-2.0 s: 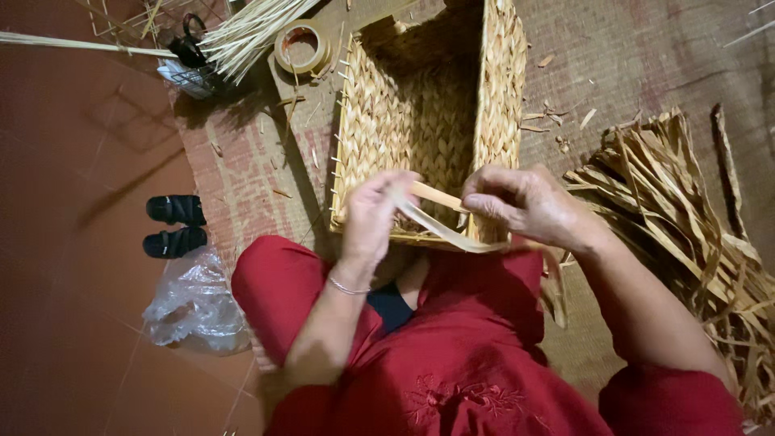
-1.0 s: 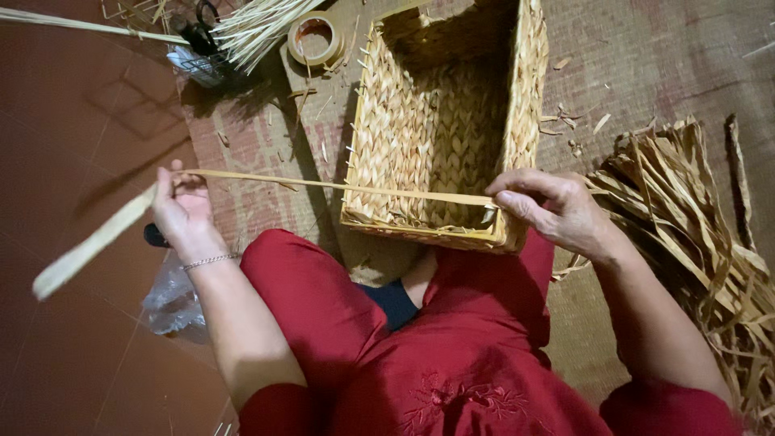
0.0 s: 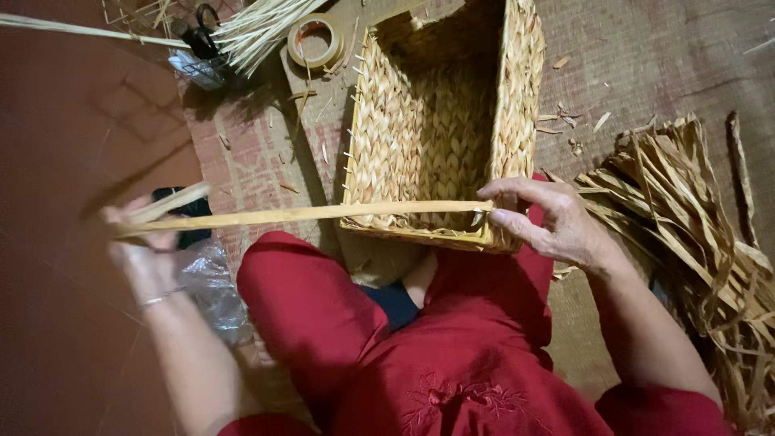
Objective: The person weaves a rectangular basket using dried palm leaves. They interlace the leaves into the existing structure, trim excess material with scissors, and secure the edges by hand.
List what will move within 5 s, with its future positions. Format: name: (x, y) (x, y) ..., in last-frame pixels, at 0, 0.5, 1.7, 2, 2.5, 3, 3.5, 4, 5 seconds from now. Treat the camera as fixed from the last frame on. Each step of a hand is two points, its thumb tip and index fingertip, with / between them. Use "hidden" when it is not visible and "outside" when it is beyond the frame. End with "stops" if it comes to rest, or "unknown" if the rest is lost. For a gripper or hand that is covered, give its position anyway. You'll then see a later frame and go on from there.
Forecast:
long dried leaf strip: (242, 218) (267, 191) (347, 156) (348, 155) (353, 157) (356, 168) (355, 171) (357, 160) (369, 161)
left hand: (110, 205)/(145, 202) (391, 181)/(400, 178) (453, 216)/(450, 201) (463, 216)/(472, 201) (468, 219)/(474, 201) (475, 219)/(473, 207) (471, 224)/(479, 209) (469, 227)/(473, 217) (469, 207)/(477, 202)
right hand: (495, 217)/(484, 195) (496, 216)/(488, 190) (487, 200)/(495, 180) (499, 213)/(489, 195) (496, 226)/(491, 194) (495, 226)/(498, 214) (489, 232)/(494, 212) (491, 238)/(494, 215) (498, 222)/(503, 222)

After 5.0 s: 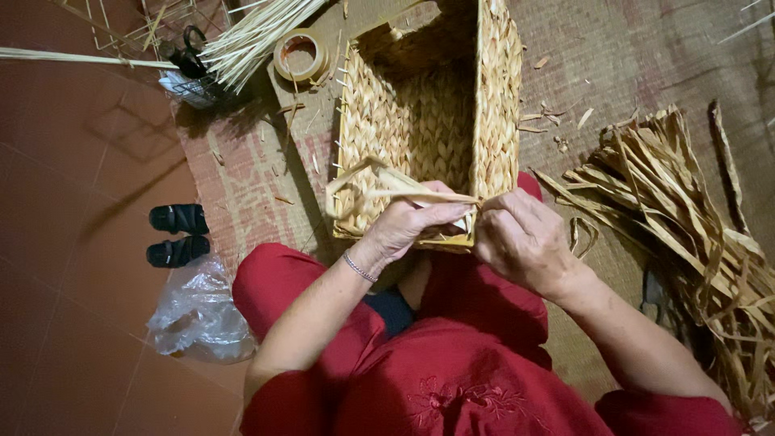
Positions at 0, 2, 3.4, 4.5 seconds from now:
long dried leaf strip: (357, 170) (637, 324) (548, 257) (373, 112)
left hand: (458, 210)/(465, 205) (474, 227)/(465, 213) (471, 229)/(462, 221) (434, 211)/(437, 203)
right hand: (486, 223)/(490, 223) (719, 307)/(720, 295) (528, 251)/(551, 261) (394, 185)/(390, 170)

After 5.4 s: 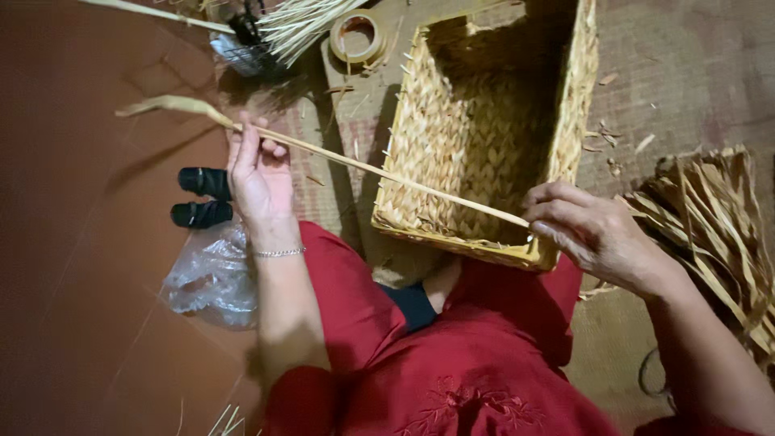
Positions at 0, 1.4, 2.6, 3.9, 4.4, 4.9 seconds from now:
long dried leaf strip: (317, 150) (335, 199) (412, 80) (449, 140) (462, 143) (462, 144)
left hand: (245, 130)/(243, 117) (244, 191)/(234, 178) (470, 217)/(463, 206) (510, 247)/(512, 244) (513, 247)/(506, 242) (515, 243)/(504, 239)
right hand: (536, 233)/(526, 220) (542, 221)/(533, 215) (547, 242)/(526, 212) (535, 252)/(544, 238) (533, 252)/(543, 240) (536, 254)/(539, 233)

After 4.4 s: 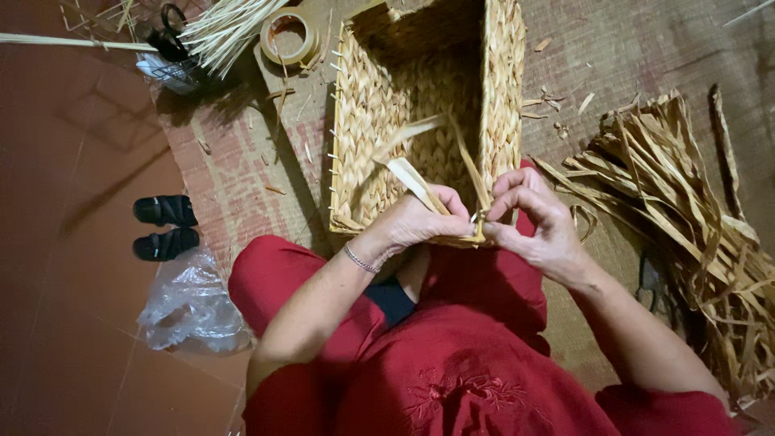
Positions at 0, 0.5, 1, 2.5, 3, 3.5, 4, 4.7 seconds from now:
long dried leaf strip: (402, 133) (403, 135) (395, 134) (636, 305) (572, 278) (573, 290) (475, 314) (416, 227)
left hand: (469, 229)/(462, 226) (471, 225)/(460, 223) (470, 223)/(471, 215) (469, 224)/(464, 209) (471, 225)/(462, 221) (470, 222)/(467, 215) (463, 228)/(453, 219) (378, 181)/(397, 185)
right hand: (487, 231)/(494, 219) (490, 233)/(489, 212) (492, 232)/(492, 223) (746, 330)/(741, 323) (517, 252)/(511, 239) (509, 265)/(528, 270) (479, 312)/(471, 295) (471, 219)/(466, 212)

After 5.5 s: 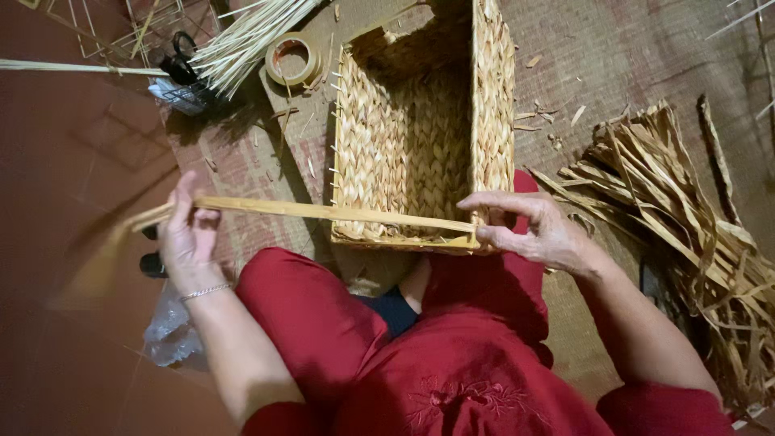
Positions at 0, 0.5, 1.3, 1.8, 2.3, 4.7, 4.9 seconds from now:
long dried leaf strip: (260, 207) (261, 218) (250, 213) (276, 271) (288, 248) (648, 297) (634, 313)
left hand: (179, 187)/(188, 175) (154, 197)/(132, 195) (330, 192)/(345, 191) (439, 219)/(439, 208) (461, 233)/(465, 229) (455, 241)/(457, 224) (466, 252)/(459, 226)
right hand: (481, 234)/(460, 205) (484, 230)/(464, 198) (483, 233)/(467, 200) (482, 235)/(465, 204) (484, 235)/(467, 202) outside (749, 331)/(750, 328)

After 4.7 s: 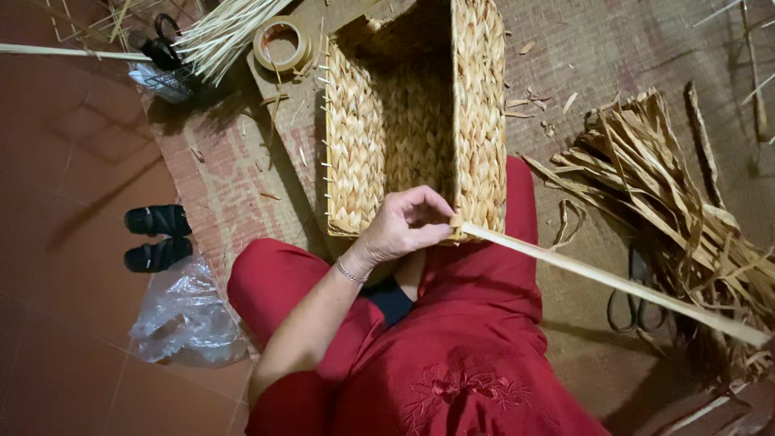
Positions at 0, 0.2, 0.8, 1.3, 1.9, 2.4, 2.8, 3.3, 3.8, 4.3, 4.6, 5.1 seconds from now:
rectangular woven basket: (415, 121) (413, 120) (417, 115) (418, 114) (414, 110) (420, 116) (400, 155) (414, 155) (410, 154) (414, 151) (415, 155) (408, 157)
long dried leaf strip: (630, 287) (617, 303) (557, 265) (492, 285) (416, 228) (445, 185) (431, 186) (274, 133) (254, 102) (254, 110) (237, 110) (385, 109)
left hand: (448, 233)/(449, 216) (459, 243)/(452, 217) (465, 232)/(451, 221) (467, 245)/(449, 213) (397, 197)/(415, 189) (427, 179)/(446, 170) (409, 163)/(444, 139) (262, 115)/(280, 105) (133, 95)/(86, 90) (111, 104)/(79, 92) (242, 72)/(268, 81) (500, 123)/(486, 105)
right hand: (751, 326)/(749, 326) (723, 317)/(724, 313) (495, 241)/(504, 246) (479, 307)/(480, 297) (470, 235)/(499, 178) (528, 176)/(544, 118) (521, 157)/(519, 117) (535, 149)/(534, 114) (527, 130)/(526, 108) (528, 138)/(528, 110) (523, 138)/(524, 115) (522, 140)/(524, 117)

